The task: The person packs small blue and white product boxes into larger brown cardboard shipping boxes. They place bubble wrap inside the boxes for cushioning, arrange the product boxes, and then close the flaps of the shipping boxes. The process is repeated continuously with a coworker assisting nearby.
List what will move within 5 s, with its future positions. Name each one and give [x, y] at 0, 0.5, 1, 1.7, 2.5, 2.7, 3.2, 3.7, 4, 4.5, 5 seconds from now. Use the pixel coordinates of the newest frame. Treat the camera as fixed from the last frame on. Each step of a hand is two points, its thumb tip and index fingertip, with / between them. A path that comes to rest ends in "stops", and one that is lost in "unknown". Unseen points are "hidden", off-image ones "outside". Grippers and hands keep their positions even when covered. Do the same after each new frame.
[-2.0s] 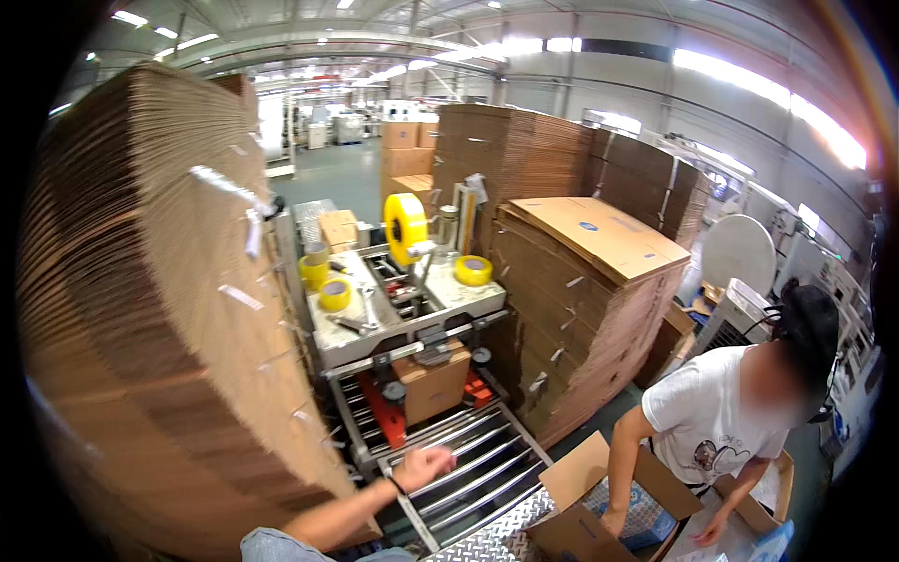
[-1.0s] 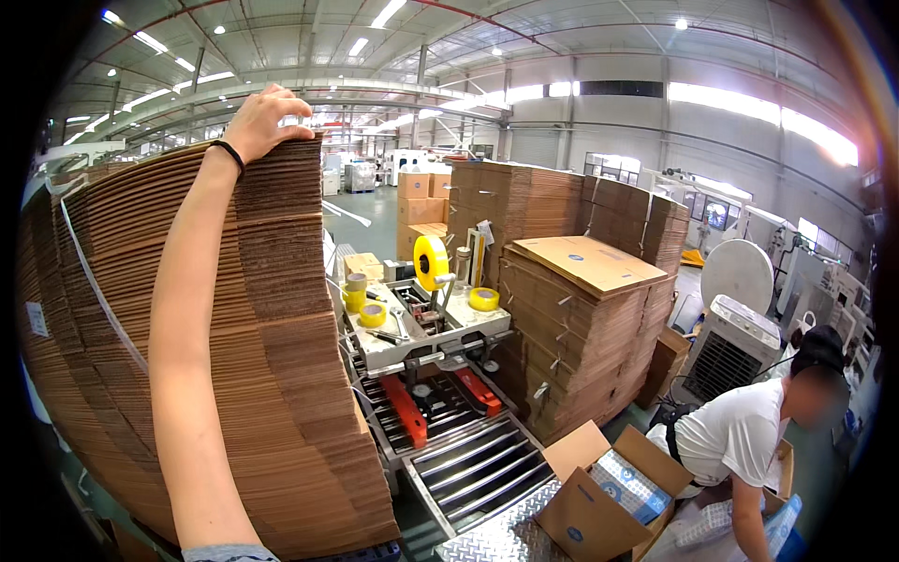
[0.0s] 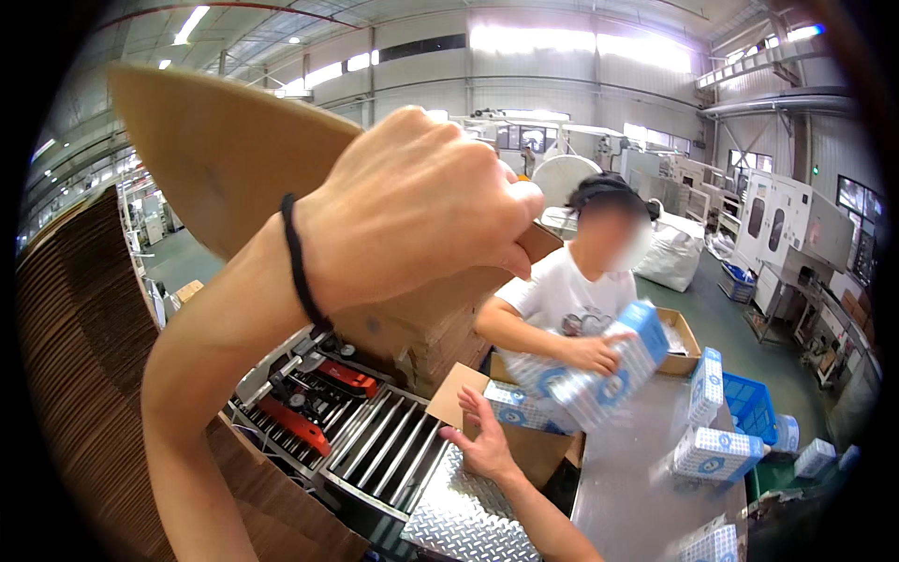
brown cardboard shipping box: [281, 183] [456, 458] [473, 479] [492, 508] [430, 495] [445, 486] [505, 503] [498, 525] [546, 488] stops
blue and white product pack: [716, 455] [716, 455] [716, 455] [716, 455] [716, 455] [716, 455] [716, 455] [716, 455] [684, 348] [666, 416] [545, 514]
blue and white product pack: hidden hidden [719, 447] [719, 447] [719, 447] [719, 447] [719, 447] [719, 447] [719, 447] [712, 466] [684, 454]
left hand: [498, 247]/[462, 215] [391, 362]/[366, 355] [427, 432]/[403, 416] [507, 539]/[505, 530] [363, 461]/[371, 449] [352, 462]/[374, 472] [443, 487]/[447, 475] [400, 496]/[395, 491] [526, 457]/[537, 431] [615, 465]/[645, 442] [529, 494]/[543, 463]
right hand: [442, 433]/[463, 397] [506, 471]/[517, 464] [517, 464]/[522, 459] [532, 503]/[542, 466] [509, 534]/[517, 541] [492, 517]/[499, 505] [483, 518]/[492, 523] [640, 445]/[652, 430] [631, 444]/[641, 412] [693, 491]/[720, 454] [678, 474]/[711, 437]

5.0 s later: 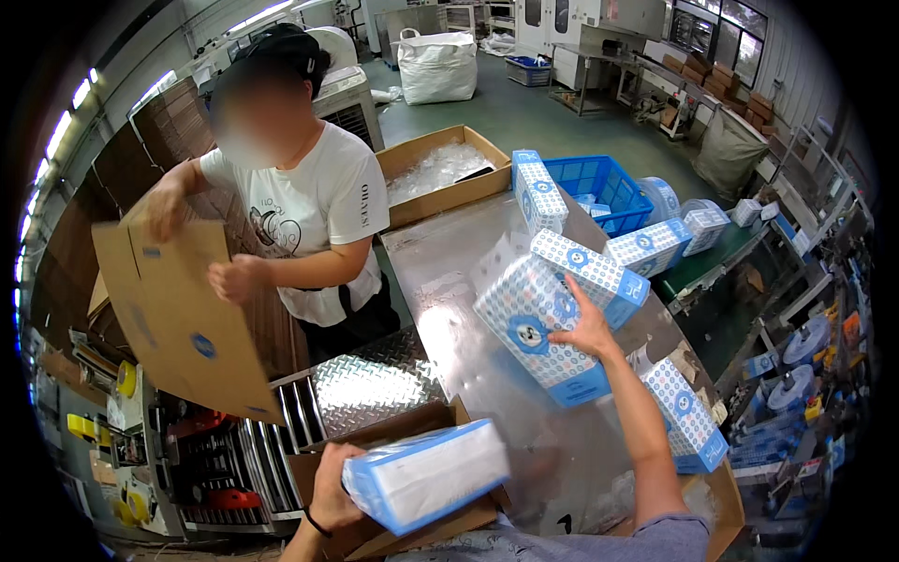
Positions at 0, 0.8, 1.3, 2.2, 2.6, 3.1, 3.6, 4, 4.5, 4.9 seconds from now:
blue and white product pack: [426, 475] [407, 479] hidden hidden hidden hidden hidden hidden hidden hidden
blue and white product pack: [541, 330] [444, 488] hidden hidden hidden hidden hidden hidden hidden hidden
blue and white product pack: [590, 274] [590, 274] [564, 296] [510, 397] [366, 505] [399, 488] [418, 505] stops
blue and white product pack: [649, 246] [649, 246] [649, 246] [595, 383] [492, 369] [387, 454] [402, 462] stops
clear plastic wrap: hidden hidden hidden hidden hidden hidden hidden [615, 512] [615, 512] [626, 496]
left hand: [381, 490]/[363, 455] [426, 517]/[429, 501] [458, 480]/[464, 459] [412, 456]/[395, 397] [397, 515]/[396, 485] [415, 492]/[411, 477] [407, 485]/[406, 481] [481, 463]/[486, 465] [606, 472]/[601, 458] [595, 451]/[590, 451]
right hand: [550, 339]/[569, 277] [429, 479]/[420, 471] [564, 327]/[577, 280] [537, 402]/[522, 350] [540, 388]/[545, 324] [410, 459]/[377, 455] [395, 461]/[384, 455] [631, 510]/[632, 503] [637, 476]/[639, 463] [646, 459]/[646, 451]

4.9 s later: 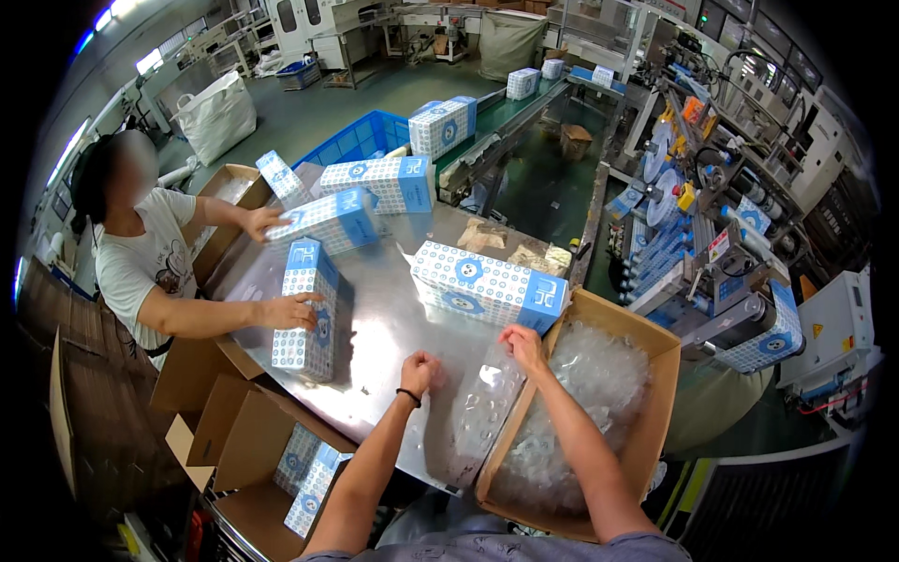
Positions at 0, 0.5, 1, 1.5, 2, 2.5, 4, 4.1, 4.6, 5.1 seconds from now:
clear plastic wrap: [480, 386] [466, 393] [266, 448] [286, 461] hidden hidden hidden hidden hidden hidden
blue and white product pack: hidden hidden [303, 145] [303, 145] [303, 145] [303, 145] [305, 301] [298, 313] [206, 432] [251, 476]
blue and white product pack: hidden hidden hidden hidden [408, 81] [408, 81] [352, 190] [345, 205] [314, 279] [239, 485]
left hand: [441, 360]/[438, 363] [438, 390]/[436, 391] [283, 445]/[285, 446] [288, 477]/[281, 463] [305, 461]/[306, 447] [311, 445]/[317, 442] [328, 323]/[310, 299] [311, 322]/[306, 305] [240, 484]/[215, 460] [327, 486]/[314, 470]
right hand: [499, 340]/[496, 333] [501, 345]/[504, 345] [296, 416]/[301, 422] [272, 367]/[277, 361] [413, 198]/[411, 186] [457, 302]/[443, 239] [362, 191]/[340, 172] [356, 219]/[340, 195] [330, 275]/[336, 238] [269, 453]/[229, 460]

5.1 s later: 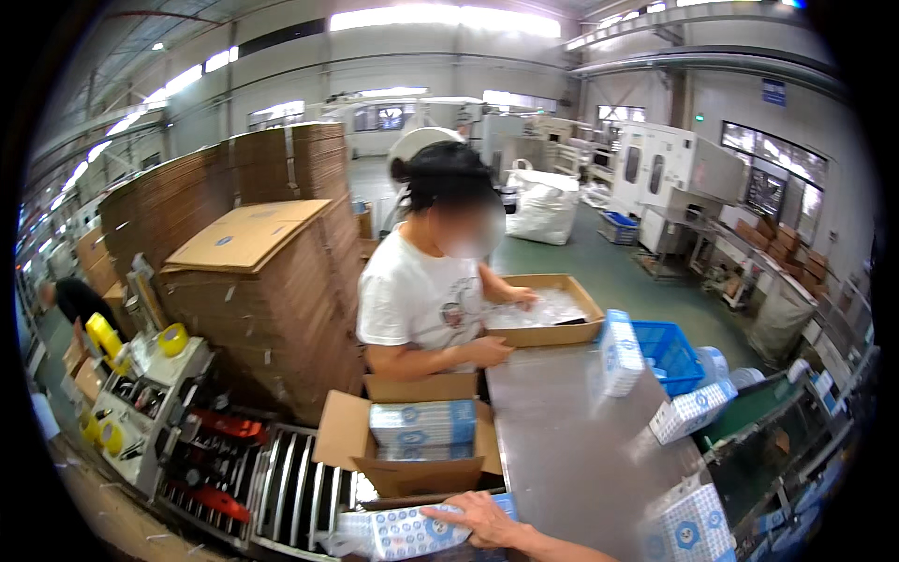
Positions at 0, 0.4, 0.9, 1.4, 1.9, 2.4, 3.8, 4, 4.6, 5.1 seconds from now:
brown cardboard shipping box: [421, 531] [427, 547] [436, 542] [439, 547] [418, 544] [275, 479] [176, 454] [176, 454] hidden hidden
blue and white product pack: [453, 542] outside hidden hidden hidden hidden hidden hidden hidden hidden
left hand: outside/[432, 546] [356, 544]/[359, 530] outside/[463, 540] outside [392, 531]/[392, 516] [287, 465]/[284, 448] [224, 500]/[227, 498] unknown
right hand: [467, 531]/[431, 506] [484, 510]/[474, 502] [476, 520]/[464, 504] [493, 549]/[478, 538] [510, 533]/[519, 522] [370, 514]/[384, 510] [403, 560]/[412, 560] outside outside [377, 507]/[373, 501]

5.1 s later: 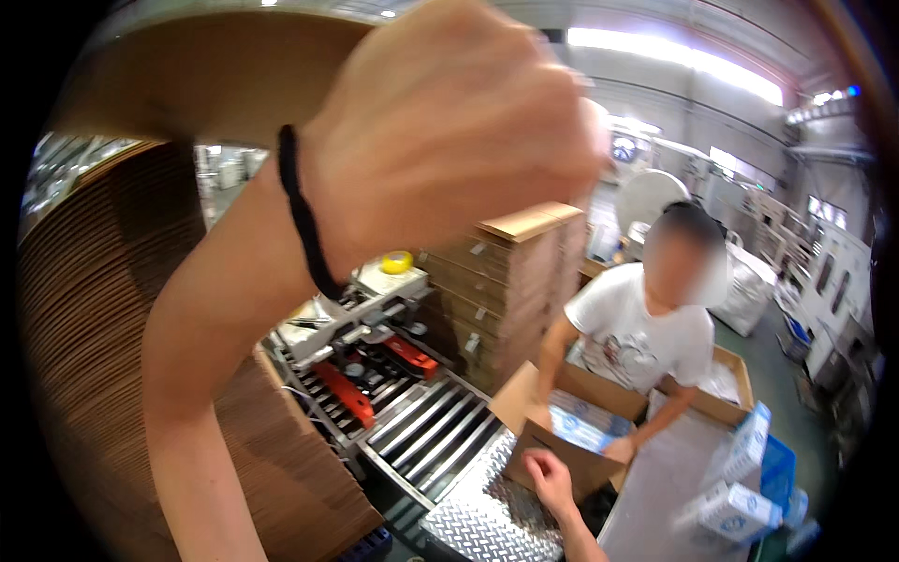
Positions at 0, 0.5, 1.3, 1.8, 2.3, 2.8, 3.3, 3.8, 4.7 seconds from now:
brown cardboard shipping box: [211, 77] [529, 456] [547, 497] [542, 532] [492, 495] [530, 510] [547, 520] stops
blue and white product pack: hidden [746, 497] [746, 497] [746, 497] [746, 497] [746, 497] [746, 497] [752, 507] [807, 414]
blue and white product pack: hidden hidden hidden hidden hidden [791, 481] [791, 481] [791, 481] [748, 499]
left hand: [563, 169]/[545, 130] [468, 326]/[465, 318] [472, 496]/[497, 447] outside [430, 459]/[444, 436] [453, 475]/[448, 492] [469, 477]/[476, 473] [528, 448]/[530, 436] [686, 501]/[731, 469]
right hand: [528, 462]/[526, 457] [570, 499]/[585, 489] [608, 535]/[613, 538] outside/[559, 549] [574, 540]/[570, 543] [486, 508]/[506, 501] outside [720, 545]/[759, 518] outside/[729, 534]

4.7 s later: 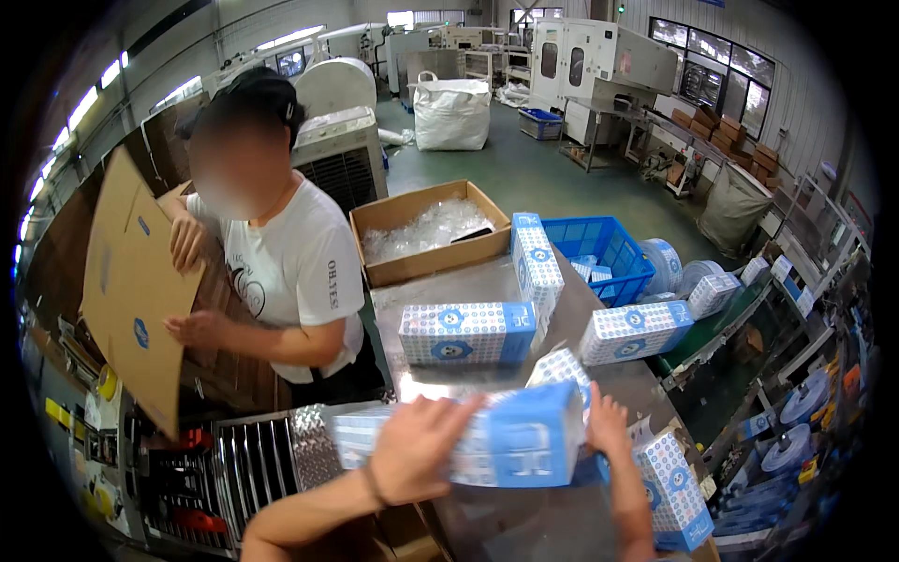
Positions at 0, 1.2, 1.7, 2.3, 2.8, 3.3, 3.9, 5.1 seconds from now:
blue and white product pack: [464, 438] [350, 535] hidden hidden hidden hidden hidden hidden
blue and white product pack: [565, 386] [387, 525] hidden hidden hidden hidden hidden hidden
blue and white product pack: [635, 332] [635, 332] [583, 358] [507, 454] [356, 528] [371, 553] hidden hidden
blue and white product pack: [714, 294] [714, 294] [714, 294] [604, 343] [496, 440] [419, 440] outside outside
blue and white product pack: hidden hidden [725, 312] [725, 312] [725, 312] [590, 453] [527, 494] outside
left hand: [448, 460]/[478, 392] [392, 561]/[389, 548] [424, 537]/[432, 517] [483, 469]/[494, 437] [337, 555]/[318, 515] [404, 561]/[412, 528] outside/[300, 525] outside/[292, 524]
right hand: [577, 430]/[595, 377] [396, 535]/[383, 524] [568, 371]/[576, 334] [581, 358]/[571, 321] [547, 416]/[565, 377] [529, 462]/[543, 403] [529, 501]/[567, 452] outside

